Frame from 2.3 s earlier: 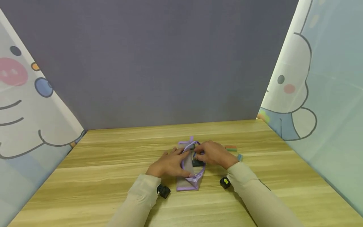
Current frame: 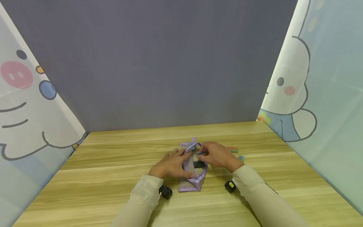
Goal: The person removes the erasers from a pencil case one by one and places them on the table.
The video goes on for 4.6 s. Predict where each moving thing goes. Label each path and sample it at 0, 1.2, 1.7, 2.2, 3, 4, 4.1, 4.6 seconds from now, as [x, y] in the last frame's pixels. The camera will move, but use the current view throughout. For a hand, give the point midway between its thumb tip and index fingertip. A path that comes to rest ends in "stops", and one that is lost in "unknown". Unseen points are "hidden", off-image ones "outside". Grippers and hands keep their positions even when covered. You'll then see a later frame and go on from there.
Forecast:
small dark blue eraser: [201, 154] [205, 153] [206, 152] [211, 153] [215, 151] [221, 148] [222, 148] [224, 146]
right hand: [199, 158] [203, 157] [204, 156] [208, 157] [214, 155] [220, 152] [221, 152] [224, 150]

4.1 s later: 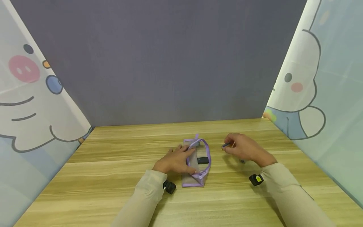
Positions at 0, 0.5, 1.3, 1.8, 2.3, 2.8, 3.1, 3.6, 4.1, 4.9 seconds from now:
small dark blue eraser: [226, 145] [229, 143] [231, 144] [232, 147] [231, 150] [231, 151] [231, 152] [231, 152] [231, 156] [231, 156]
right hand: [226, 149] [229, 147] [233, 146] [233, 149] [231, 152] [231, 153] [231, 153] [230, 154] [230, 151] [228, 149]

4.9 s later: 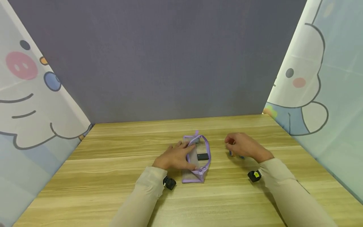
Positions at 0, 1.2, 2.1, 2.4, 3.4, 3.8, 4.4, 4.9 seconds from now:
right hand: [228, 146] [213, 149] [205, 152] [204, 153] [201, 157] [201, 161] stops

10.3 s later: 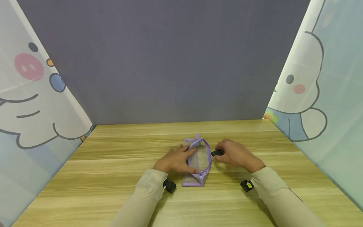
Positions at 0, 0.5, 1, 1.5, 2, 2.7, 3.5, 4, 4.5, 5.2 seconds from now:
black rectangular eraser: [217, 153] [219, 152] [224, 152] [227, 153] [229, 155] [234, 157] [238, 164] [241, 165] [241, 167] [242, 169]
right hand: [216, 157] [219, 156] [224, 157] [228, 159] [230, 162] [233, 160] [242, 171] [245, 172] [245, 172] [242, 164]

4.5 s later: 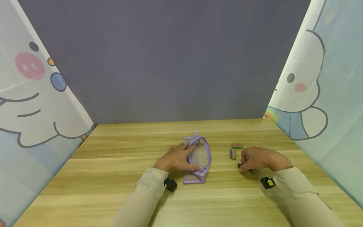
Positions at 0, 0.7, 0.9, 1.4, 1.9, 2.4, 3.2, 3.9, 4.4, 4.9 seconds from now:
left hand: [197, 158] [198, 156] [197, 153] [196, 147] [196, 146] [196, 145] [197, 146] [198, 148] stops
right hand: [246, 172] [242, 163] [238, 159] [231, 156] [221, 154] [216, 152] [210, 150] [209, 148] [206, 146] [204, 147]

